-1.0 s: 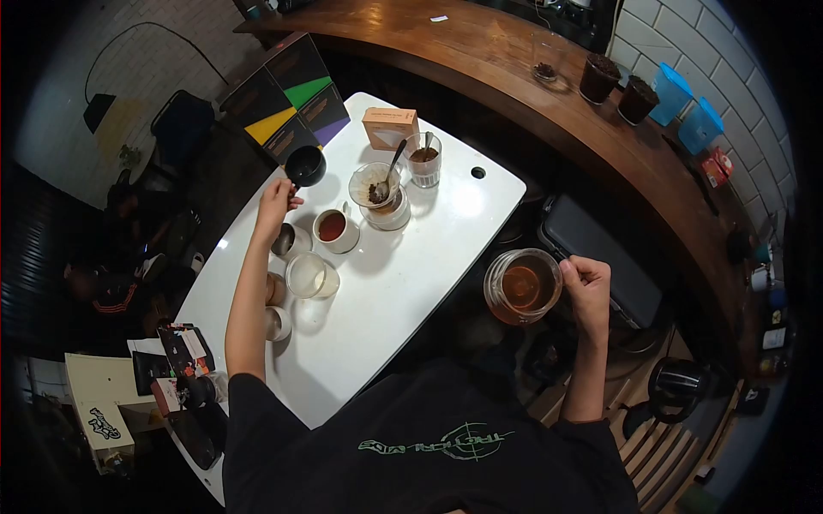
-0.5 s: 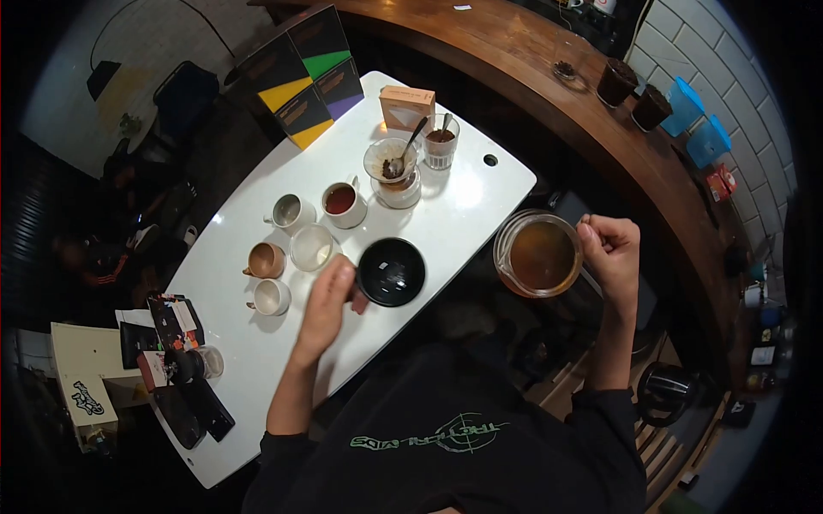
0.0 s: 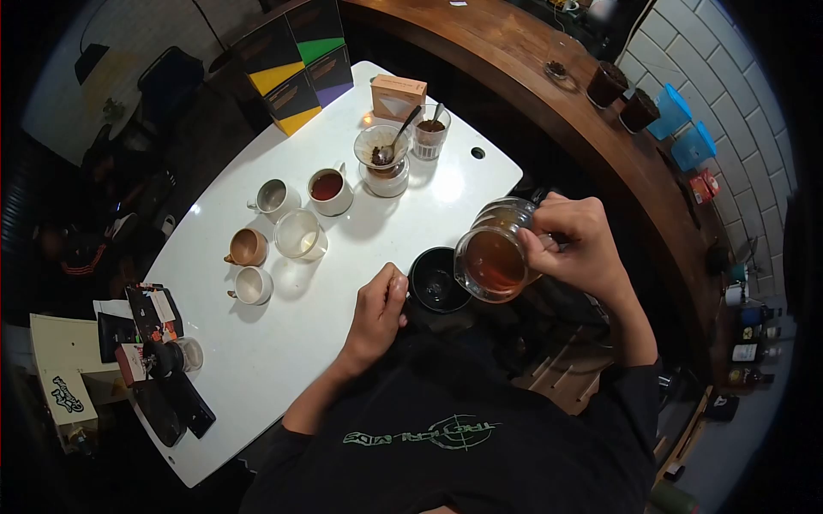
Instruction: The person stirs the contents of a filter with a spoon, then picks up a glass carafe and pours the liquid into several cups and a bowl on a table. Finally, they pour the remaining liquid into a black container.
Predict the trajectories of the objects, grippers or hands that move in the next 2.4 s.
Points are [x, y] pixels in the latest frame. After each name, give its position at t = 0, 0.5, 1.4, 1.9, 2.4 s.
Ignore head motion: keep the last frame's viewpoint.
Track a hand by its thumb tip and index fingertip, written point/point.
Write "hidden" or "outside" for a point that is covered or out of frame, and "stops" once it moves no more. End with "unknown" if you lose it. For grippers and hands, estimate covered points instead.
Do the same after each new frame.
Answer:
ribbed glass carafe: [499, 252] [488, 250] [475, 246] [479, 242] [483, 240]
right hand: [523, 235]/[549, 245] [502, 251]/[513, 250] [480, 258]/[507, 257] [487, 254]/[520, 258] [504, 222]/[524, 227]

